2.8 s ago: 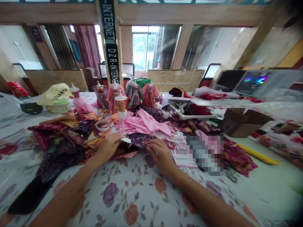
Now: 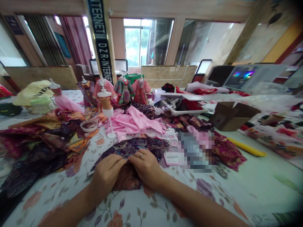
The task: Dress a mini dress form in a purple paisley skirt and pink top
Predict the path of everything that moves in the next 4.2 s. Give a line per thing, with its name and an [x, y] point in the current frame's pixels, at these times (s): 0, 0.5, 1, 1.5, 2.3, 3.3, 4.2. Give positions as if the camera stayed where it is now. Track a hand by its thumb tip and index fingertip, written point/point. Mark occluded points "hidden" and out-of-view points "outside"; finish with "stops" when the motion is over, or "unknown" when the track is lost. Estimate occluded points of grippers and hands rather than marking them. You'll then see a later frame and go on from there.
purple paisley skirt fabric with white tape strip: [128, 159] [127, 161] [127, 162] [125, 161] [126, 161] [126, 160] [121, 161]
left hand: [122, 163]/[127, 162] [121, 158]/[126, 157] [123, 159]/[126, 162] [115, 154]/[119, 154] [106, 149]/[109, 149] [96, 143]/[99, 140] [104, 144]/[105, 143]
right hand: [132, 160]/[128, 162] [131, 158]/[128, 158] [129, 161]/[127, 159] [133, 154]/[129, 155] [134, 154]/[130, 150] [137, 152]/[130, 150] [138, 156]/[130, 154]

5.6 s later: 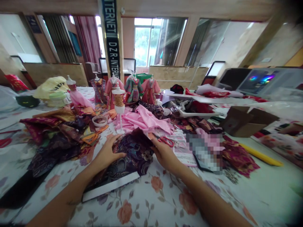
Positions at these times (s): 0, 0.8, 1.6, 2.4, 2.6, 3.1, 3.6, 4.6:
purple paisley skirt fabric with white tape strip: [129, 160] [126, 157] [127, 157] [135, 160] [135, 162] [134, 165] [130, 152] [132, 153]
left hand: [126, 154]/[123, 135] [120, 132]/[118, 129] [111, 138]/[109, 133] [128, 151]/[126, 154] [128, 146]/[128, 141] [136, 143]/[139, 136] [148, 160]/[143, 162] [139, 155]/[137, 149]
right hand: [152, 148]/[147, 145] [141, 157]/[139, 146] [145, 147]/[145, 148] [149, 153]/[148, 144] [148, 159]/[143, 140] [149, 156]/[144, 142] [148, 145]/[145, 143] [142, 155]/[146, 158]

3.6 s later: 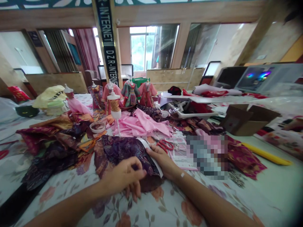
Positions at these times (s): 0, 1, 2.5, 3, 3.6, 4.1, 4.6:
purple paisley skirt fabric with white tape strip: [127, 158] [128, 159] [126, 161] [128, 164] [128, 169] [122, 165] [150, 170]
left hand: [144, 166]/[140, 168] [136, 161]/[134, 154] [139, 180]/[138, 152] [142, 189]/[145, 161] [116, 148]/[110, 135] [68, 124]/[56, 119] [123, 114]/[122, 112]
right hand: [145, 150]/[142, 148] [139, 160]/[143, 163] [145, 145]/[142, 146] [145, 142]/[142, 145] [143, 148]/[144, 155] [142, 164]/[147, 162] [171, 155]/[170, 155]

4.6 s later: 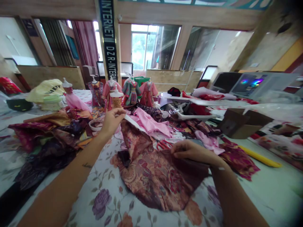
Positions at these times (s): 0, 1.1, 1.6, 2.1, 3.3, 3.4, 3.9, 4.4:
purple paisley skirt fabric with white tape strip: [154, 170] [152, 162] [135, 181] [140, 175] [141, 181] [142, 180] [142, 170] [140, 173]
left hand: [128, 112]/[126, 110] [129, 144]/[128, 145] [111, 145]/[106, 146] [111, 143]/[109, 137] [127, 183]/[135, 161] [129, 180]/[135, 158] [139, 178]/[140, 152] [137, 170]/[139, 153]
right hand: [175, 155]/[173, 155] [158, 117]/[159, 121] [141, 159]/[129, 148] [120, 202]/[115, 171] [175, 160]/[181, 164] [173, 155]/[175, 158] [161, 142]/[162, 142] [155, 179]/[149, 177]

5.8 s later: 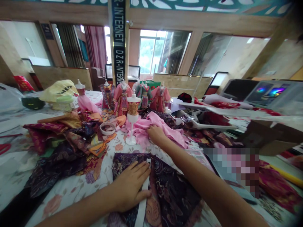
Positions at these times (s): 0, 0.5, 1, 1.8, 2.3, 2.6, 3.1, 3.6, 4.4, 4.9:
right hand: [149, 132]/[148, 133] [143, 144]/[143, 146] [144, 129]/[142, 128] [152, 174]/[146, 160] [152, 173]/[145, 160] [153, 174]/[145, 161] [153, 175]/[145, 161] [152, 175]/[145, 161] [155, 168]/[147, 156] [155, 168]/[147, 157]

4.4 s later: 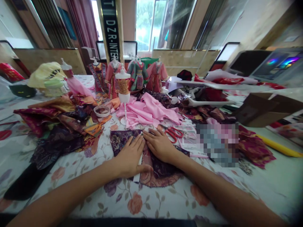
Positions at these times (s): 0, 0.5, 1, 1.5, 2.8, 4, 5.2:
purple paisley skirt fabric with white tape strip: [144, 158] [145, 158] [146, 158] [146, 158] [146, 158] [148, 158] [150, 153]
left hand: [151, 168]/[146, 141] [146, 216]/[146, 166] [142, 202]/[149, 171] [154, 160]/[145, 138] [137, 212]/[153, 195] [128, 147]/[128, 140] [151, 159]/[147, 153]
right hand: [148, 142]/[142, 134] [148, 143]/[142, 134] [147, 143]/[141, 134] [148, 143]/[142, 134] [148, 144]/[141, 135] [152, 140]/[147, 127] [151, 145]/[154, 126]

